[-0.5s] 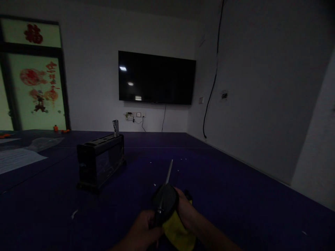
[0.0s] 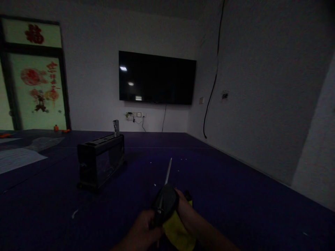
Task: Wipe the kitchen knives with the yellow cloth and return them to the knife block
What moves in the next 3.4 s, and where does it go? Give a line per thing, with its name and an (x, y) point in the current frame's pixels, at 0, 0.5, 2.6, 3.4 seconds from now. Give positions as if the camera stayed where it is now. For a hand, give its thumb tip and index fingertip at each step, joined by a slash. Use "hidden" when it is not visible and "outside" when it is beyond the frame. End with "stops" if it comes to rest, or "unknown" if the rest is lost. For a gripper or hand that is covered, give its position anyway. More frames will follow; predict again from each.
left hand: (172, 230)/(167, 233) (168, 232)/(164, 230) (163, 235)/(165, 233) (162, 237)/(162, 233)

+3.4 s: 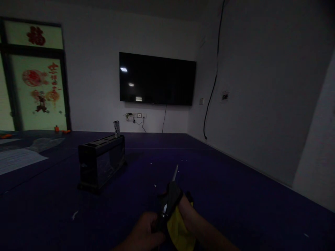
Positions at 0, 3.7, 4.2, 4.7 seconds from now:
black-handled kitchen knife: (169, 195) (173, 207) (180, 209) (107, 118)
yellow and grey cloth: (177, 220) (191, 195) (199, 192) (184, 206)
left hand: (162, 239)/(163, 234) (163, 241)/(163, 238) (169, 247)/(161, 243) (95, 135)/(92, 134)
right hand: (170, 188)/(164, 197) (189, 173)/(186, 180) (199, 172)/(198, 178) (172, 200)/(163, 189)

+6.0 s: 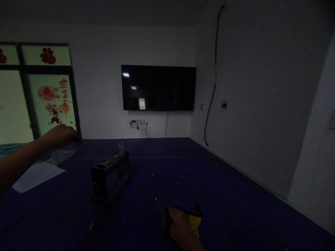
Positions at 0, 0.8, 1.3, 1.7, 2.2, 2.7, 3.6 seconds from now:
black-handled kitchen knife: (77, 138) (109, 140) (112, 150) (115, 150) (113, 151) (113, 151) (127, 149)
yellow and grey cloth: (186, 222) (187, 223) (188, 224) (188, 224) (188, 224) (189, 225) (178, 226)
black knife block: (111, 176) (111, 176) (111, 176) (111, 176) (111, 176) (113, 176) (127, 176)
left hand: (74, 142)/(78, 141) (107, 129)/(106, 132) (112, 146)/(113, 150) (114, 153)/(116, 159) (108, 164)/(97, 150) (117, 175)/(89, 174) (118, 172)/(105, 171)
right hand: (170, 222)/(161, 211) (170, 222)/(163, 212) (169, 223)/(164, 215) (170, 222)/(163, 214) (171, 225)/(166, 218) (174, 227)/(172, 230) (172, 209)/(171, 193)

